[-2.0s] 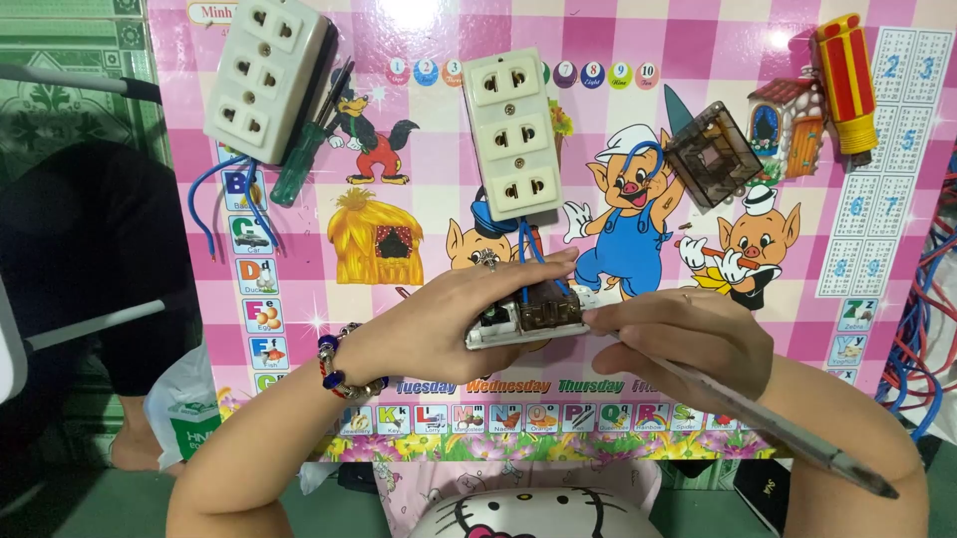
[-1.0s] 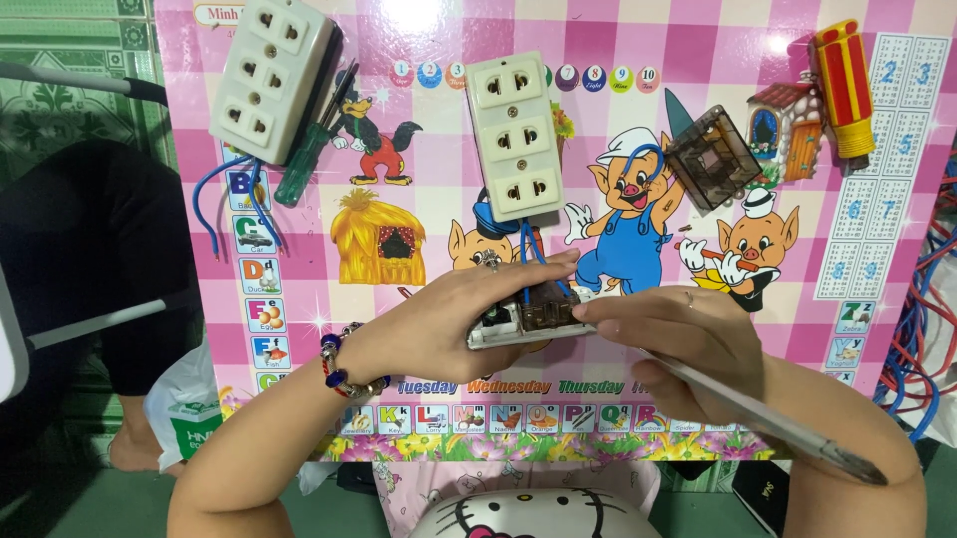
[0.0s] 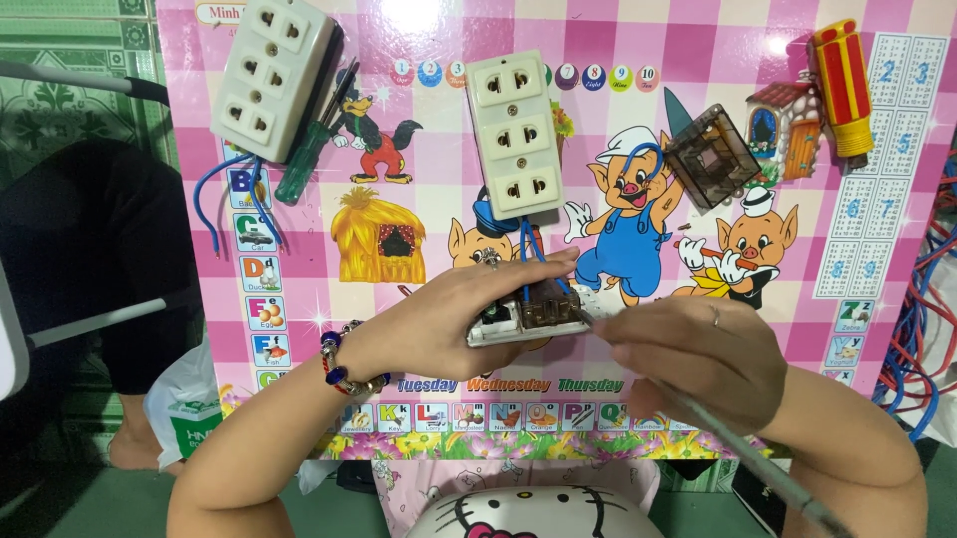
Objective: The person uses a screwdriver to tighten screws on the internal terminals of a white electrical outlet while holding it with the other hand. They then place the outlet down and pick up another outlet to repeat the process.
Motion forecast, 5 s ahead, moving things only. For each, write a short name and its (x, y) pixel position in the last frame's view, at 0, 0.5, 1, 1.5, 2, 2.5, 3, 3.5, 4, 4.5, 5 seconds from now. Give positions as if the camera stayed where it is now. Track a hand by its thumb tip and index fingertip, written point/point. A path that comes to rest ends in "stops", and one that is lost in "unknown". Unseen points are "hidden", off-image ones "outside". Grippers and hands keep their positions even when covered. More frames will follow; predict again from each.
long metal screwdriver shaft: (715, 426) (741, 397) (720, 430) (719, 431) (734, 412) (751, 401) (738, 409) (741, 411) (763, 415) (750, 408) (732, 425)
right hand: (614, 404)/(622, 353) (638, 381)/(625, 327) (608, 390)/(628, 359) (617, 402)/(646, 373) (652, 383)/(661, 362) (670, 378)/(682, 361) (663, 384)/(665, 367) (665, 391)/(669, 345) (698, 399)/(709, 387) (675, 386)/(690, 373) (657, 393)/(676, 377)

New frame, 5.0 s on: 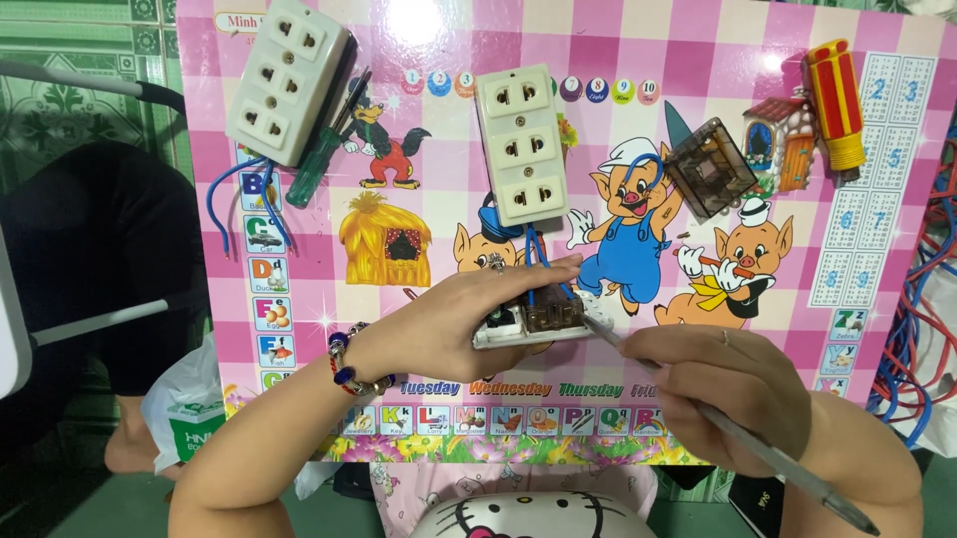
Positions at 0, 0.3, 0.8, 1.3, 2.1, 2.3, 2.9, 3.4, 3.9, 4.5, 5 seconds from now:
long metal screwdriver shaft: (730, 426) (735, 413) (727, 417) (724, 418) (745, 404) (731, 411) (725, 419) (706, 431) (704, 427) stops
right hand: (656, 395)/(676, 379) (645, 403)/(660, 360) (629, 387)/(659, 362) (641, 393)/(665, 365) (681, 387)/(668, 353) (651, 391)/(654, 365) (638, 395)/(654, 365) (637, 408)/(649, 378) (624, 398)/(666, 375) (634, 384)/(639, 364) (615, 376)/(644, 359)

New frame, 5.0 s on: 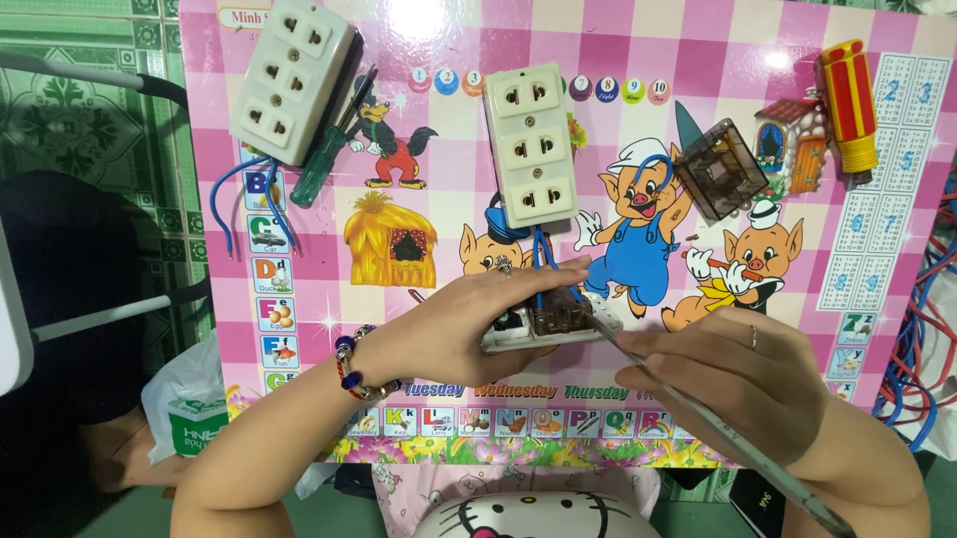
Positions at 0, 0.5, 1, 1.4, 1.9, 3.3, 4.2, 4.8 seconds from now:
long metal screwdriver shaft: (724, 430) (729, 429) (739, 422) outside (679, 289) (667, 342) stops
opened white outlet with brown terminal block: (546, 320) (546, 320) (550, 322) (559, 319) (571, 310) (584, 293) stops
left hand: (518, 361)/(586, 277) (521, 361)/(585, 278) (522, 364)/(588, 280) (533, 365)/(593, 281) (562, 348)/(604, 262) (559, 331)/(619, 251) (546, 344)/(615, 259) (560, 333)/(618, 256)
right hand: (622, 379)/(653, 363) (623, 368)/(666, 361) (637, 380)/(642, 374) (854, 397)/(930, 324) (661, 309)/(653, 263) (690, 199)/(709, 182) (703, 224)/(729, 167) (693, 202)/(711, 176)

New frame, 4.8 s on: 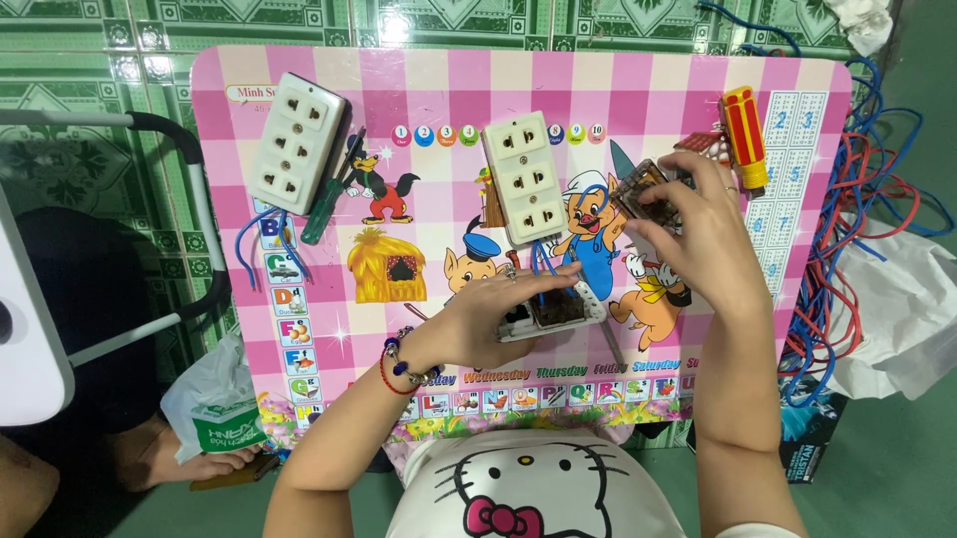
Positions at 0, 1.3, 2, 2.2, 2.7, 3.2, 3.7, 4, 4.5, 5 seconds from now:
right hand: (633, 225)/(646, 204) (647, 233)/(656, 212) (639, 211)/(649, 206) (639, 208)/(649, 208) (658, 207)/(662, 209) (548, 316)/(552, 314) (548, 311)/(547, 310) (541, 311)/(543, 308) (546, 307)/(546, 309) (549, 307)/(553, 308)

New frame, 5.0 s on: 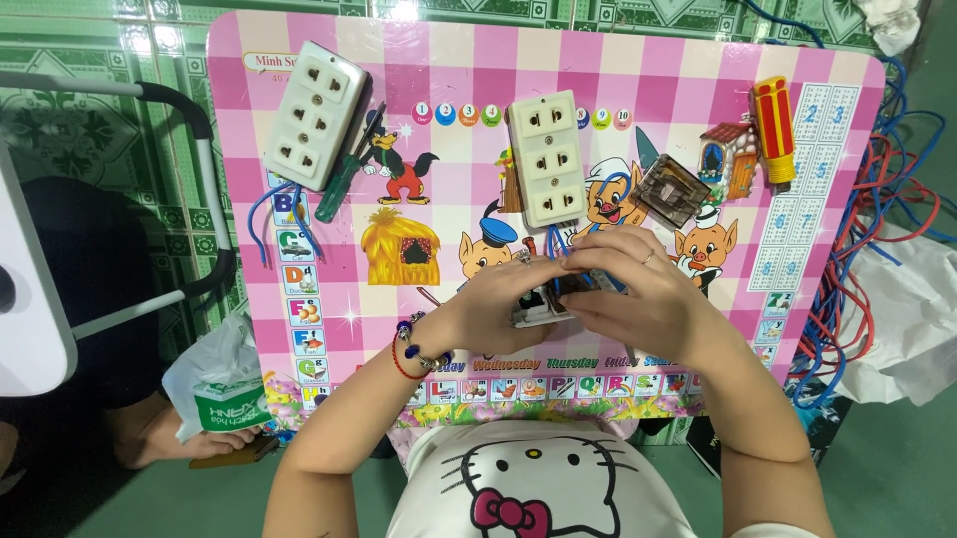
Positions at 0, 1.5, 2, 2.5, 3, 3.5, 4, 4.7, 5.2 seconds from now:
long metal screwdriver shaft: (635, 342) (635, 342) (635, 342) (630, 344) (712, 314) (666, 398) (664, 386) (643, 383) (673, 375)
right hand: (567, 296)/(571, 297) (562, 298)/(570, 295) (564, 300)/(567, 294) (614, 319)/(628, 303) (710, 308)/(710, 298) (628, 374)/(636, 382) (619, 365)/(642, 376) (597, 350)/(615, 370) (629, 364)/(634, 361)

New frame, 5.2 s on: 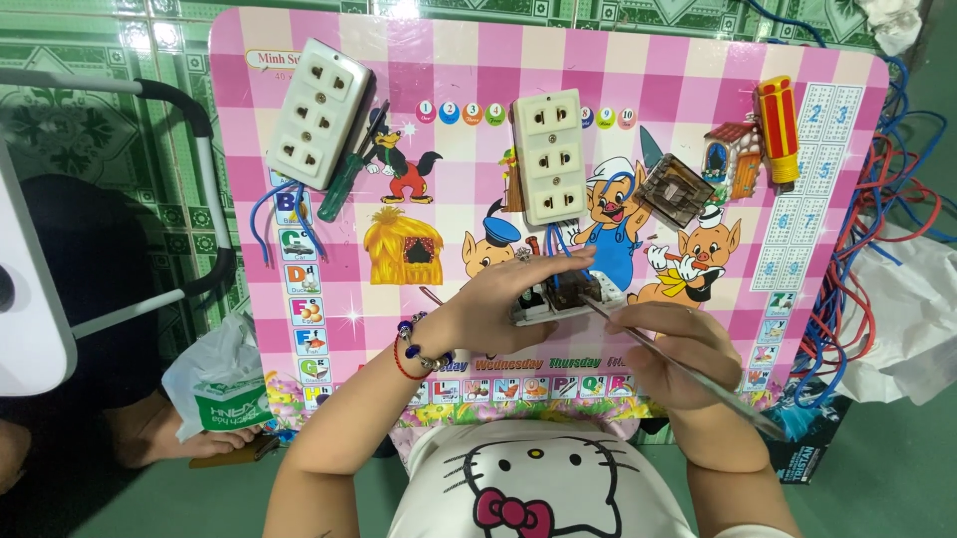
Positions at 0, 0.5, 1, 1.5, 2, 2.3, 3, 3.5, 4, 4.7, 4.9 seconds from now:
long metal screwdriver shaft: (682, 368) (659, 366) (647, 368) (657, 363) (643, 362) (635, 370) (638, 361) (639, 364) (631, 369) (636, 367) (667, 357)
right hand: (634, 359)/(639, 356) (615, 355)/(624, 355) (583, 343)/(608, 348) (595, 349)/(628, 351) (587, 337)/(614, 341) (582, 341)/(617, 341) (589, 342)/(606, 330) (589, 345)/(609, 338) (591, 348)/(606, 347) (584, 344)/(612, 348) (606, 338)/(625, 348)

